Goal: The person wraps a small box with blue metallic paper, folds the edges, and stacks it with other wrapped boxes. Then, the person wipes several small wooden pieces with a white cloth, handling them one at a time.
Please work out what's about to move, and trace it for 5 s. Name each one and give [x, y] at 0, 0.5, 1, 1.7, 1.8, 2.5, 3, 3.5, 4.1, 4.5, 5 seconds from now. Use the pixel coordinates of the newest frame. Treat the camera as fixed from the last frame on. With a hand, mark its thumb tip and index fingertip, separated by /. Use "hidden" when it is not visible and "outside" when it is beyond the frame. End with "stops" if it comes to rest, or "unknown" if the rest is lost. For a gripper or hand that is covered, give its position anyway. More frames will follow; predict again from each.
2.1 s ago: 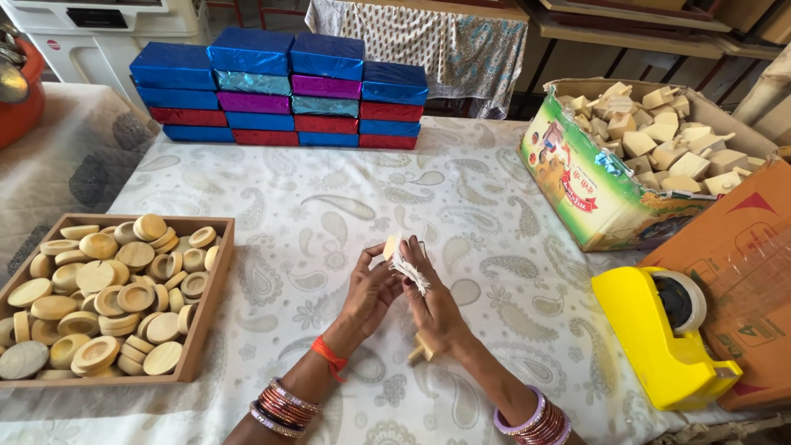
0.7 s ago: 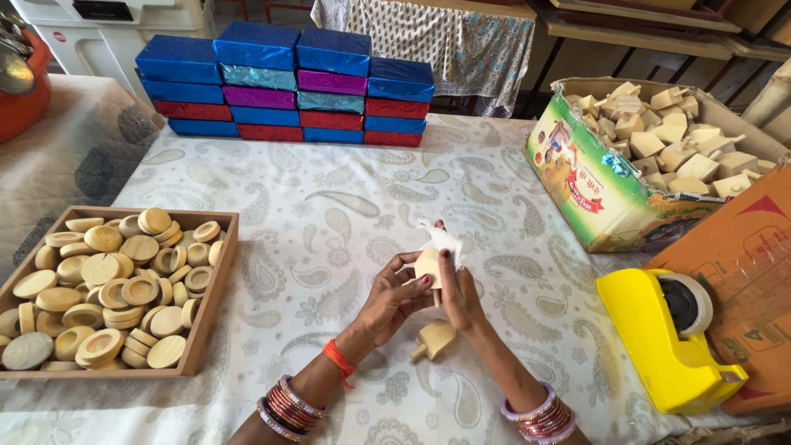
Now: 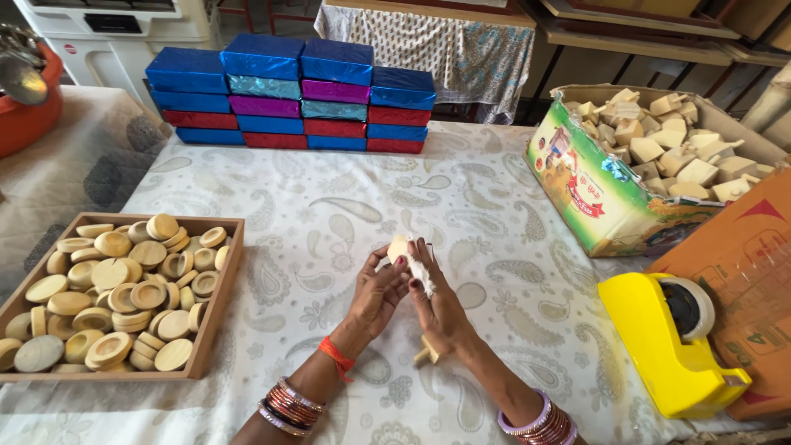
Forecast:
wooden spinning top: [398, 250] [399, 255] [401, 258] [437, 276] [414, 260] [424, 270] [436, 276] [433, 272] [416, 260] [447, 284] [439, 264]
white cloth: [419, 271] [415, 275] [413, 283] [447, 246] [437, 268] [449, 249] [450, 245] [448, 243] [441, 263] [458, 251] [444, 233]
left hand: [402, 265]/[399, 249] [405, 273]/[400, 252] [405, 271]/[400, 253] [433, 288]/[435, 267] [417, 279]/[418, 258] [425, 275]/[431, 260] [442, 296]/[436, 268] [436, 288]/[432, 266] [420, 277]/[420, 260] [437, 286]/[440, 269] [431, 263]/[428, 259]
right hand: [412, 281]/[413, 243] [412, 287]/[422, 244] [410, 297]/[415, 253] [458, 265]/[439, 266] [436, 278]/[430, 260] [458, 264]/[447, 272] [460, 263]/[438, 284] [454, 262]/[432, 280] [435, 283]/[418, 266] [477, 251]/[448, 250] [455, 245]/[435, 235]

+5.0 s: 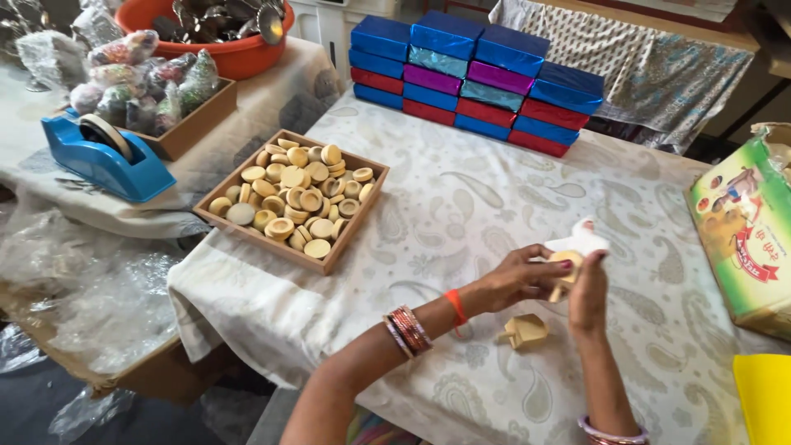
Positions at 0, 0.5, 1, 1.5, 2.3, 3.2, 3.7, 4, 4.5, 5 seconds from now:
wooden spinning top: [565, 267] [554, 245] [545, 226] [547, 240] hidden [537, 252] [547, 255] [554, 258] [554, 253] [542, 239]
white cloth: [581, 240] [598, 244] [614, 249] [577, 249] [568, 252] [564, 249] [547, 237] [587, 233] [591, 229] [569, 234]
left hand: [558, 262]/[554, 259] [556, 214]/[572, 222] [540, 219]/[546, 224] [549, 241]/[554, 241] [533, 251]/[548, 255] [534, 246]/[547, 246] [524, 233]/[536, 232] [550, 251]/[566, 247] [543, 240]/[561, 239] [533, 236]/[544, 248]
right hand: [590, 254]/[569, 240] [469, 303]/[453, 285] [657, 239]/[630, 224] [575, 249]/[581, 223] [559, 252]/[567, 225] [566, 252]/[579, 226] [540, 247]/[553, 217] [576, 240]/[580, 215] [570, 238]/[590, 210] [559, 243]/[571, 215]

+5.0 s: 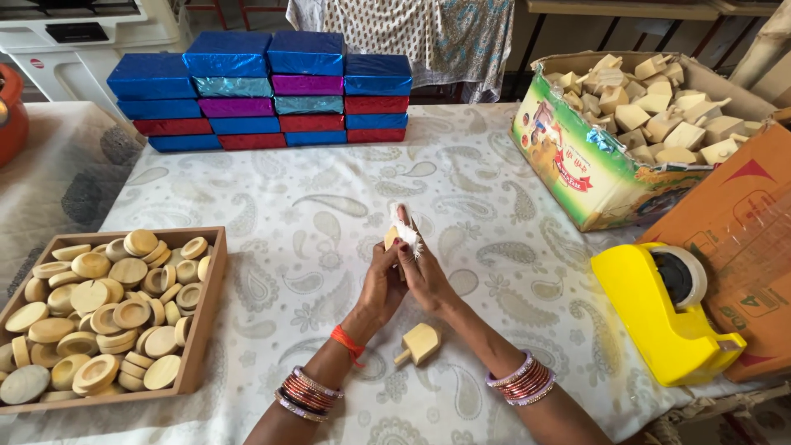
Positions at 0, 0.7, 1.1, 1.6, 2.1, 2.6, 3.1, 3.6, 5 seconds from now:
wooden spinning top: [392, 239] [366, 233] [401, 235] [405, 238] stops
white cloth: [407, 231] [383, 251] [418, 220] [418, 218] [427, 218] [431, 214] [427, 215] [434, 215] [419, 223]
left hand: [383, 240]/[398, 245] [365, 237]/[377, 238] [401, 241]/[405, 234] [405, 248]/[407, 230] [405, 246]/[409, 229] [408, 244]/[410, 231] [405, 246]/[407, 233] stops
right hand: [400, 247]/[402, 210] [381, 266]/[389, 228] [420, 233]/[396, 240] [422, 233]/[406, 244] [427, 234]/[413, 253] [426, 227]/[409, 238] [421, 228]/[408, 226] [429, 226]/[433, 209] [406, 239]/[413, 203]

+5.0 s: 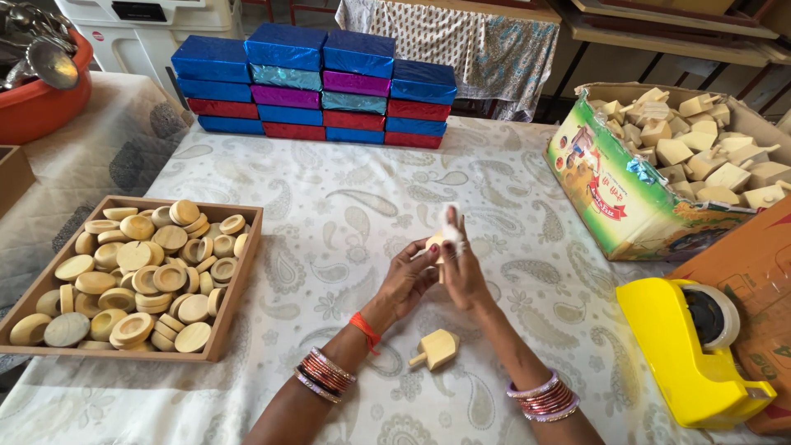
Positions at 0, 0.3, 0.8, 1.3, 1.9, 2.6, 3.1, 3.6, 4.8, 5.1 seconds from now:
wooden spinning top: [436, 246] [405, 229] [410, 231] [417, 239] [437, 252] [404, 229] [414, 240] [412, 238] [419, 235] [404, 231]
white cloth: [454, 231] [416, 249] [422, 243] [429, 238] [448, 229] [410, 257] [455, 244] [433, 253] [435, 235] [420, 247]
left hand: [431, 248]/[434, 242] [406, 238]/[410, 232] [413, 240]/[417, 235] [419, 246]/[423, 235] [435, 256]/[439, 245] [401, 239]/[406, 230] [414, 238]/[421, 241] [420, 244]/[414, 232] [423, 237]/[418, 234] [409, 230]/[406, 230]
right hand: [440, 245]/[449, 210] [411, 264]/[418, 220] [414, 263]/[420, 219] [420, 259]/[428, 217] [439, 247]/[445, 209] [406, 272]/[415, 228] [479, 233]/[452, 240] [431, 264]/[425, 245] [433, 250]/[427, 231] [418, 264]/[418, 227]

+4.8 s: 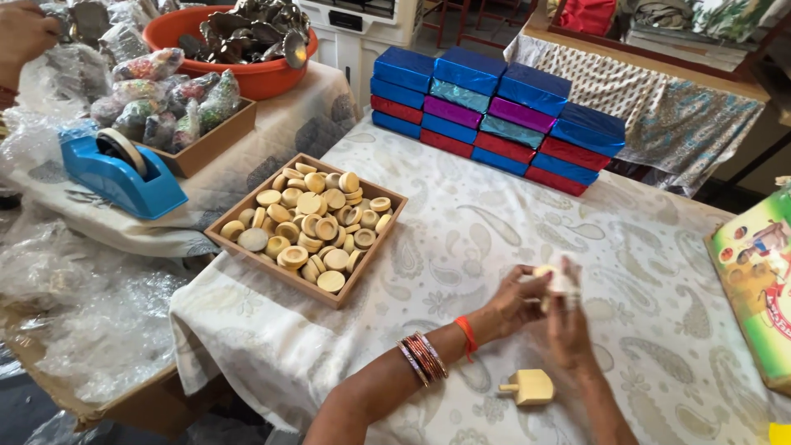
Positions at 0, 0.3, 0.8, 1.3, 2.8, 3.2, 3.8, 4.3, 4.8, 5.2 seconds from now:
wooden spinning top: [543, 274] [529, 266] [540, 264] hidden [549, 291] [539, 272] [552, 293] [556, 293] [550, 292] [558, 296]
white cloth: [564, 279] [548, 285] [542, 294] [553, 292] [567, 291] [535, 295] [574, 293] [583, 289] [567, 291] [552, 290]
left hand: [548, 278]/[540, 274] [537, 267]/[530, 266] [536, 262]/[531, 269] [546, 275]/[548, 279] [549, 288]/[549, 286] [534, 277]/[534, 277] [548, 289]/[549, 290] [552, 291]/[555, 287] [549, 293]/[553, 285] [544, 290]/[552, 276]
right hand: [558, 293]/[554, 274] [542, 300]/[550, 266] [534, 311]/[545, 272] [545, 311]/[562, 274] [558, 304]/[577, 265] [526, 313]/[547, 273] [564, 306]/[581, 268] [568, 307]/[581, 267] [552, 304]/[575, 267] [543, 310]/[561, 270]

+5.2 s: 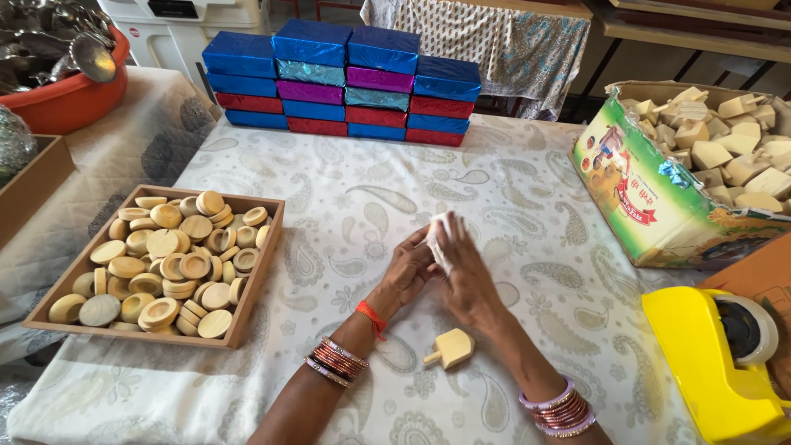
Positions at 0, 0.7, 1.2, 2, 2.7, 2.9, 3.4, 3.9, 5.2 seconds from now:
wooden spinning top: [449, 244] [461, 247] [455, 248] [436, 226] [458, 241] [425, 226] [423, 224] [421, 222] [458, 241]
white cloth: [438, 242] [471, 228] [472, 230] [453, 239] [477, 222] [436, 240] [439, 241] [427, 245] [479, 219]
left hand: [435, 243]/[440, 226] [454, 256]/[462, 240] [451, 254]/[458, 239] [432, 236]/[438, 225] [451, 251]/[452, 233] [430, 241]/[427, 222] [436, 244]/[435, 226] [426, 236]/[423, 221] [450, 247]/[452, 230]
right hand: [434, 264]/[441, 221] [465, 238]/[466, 212] [462, 240]/[466, 212] [448, 246]/[461, 214] [470, 238]/[462, 231] [437, 262]/[447, 217] [438, 257]/[449, 214] [430, 264]/[442, 218] [471, 235]/[464, 231]

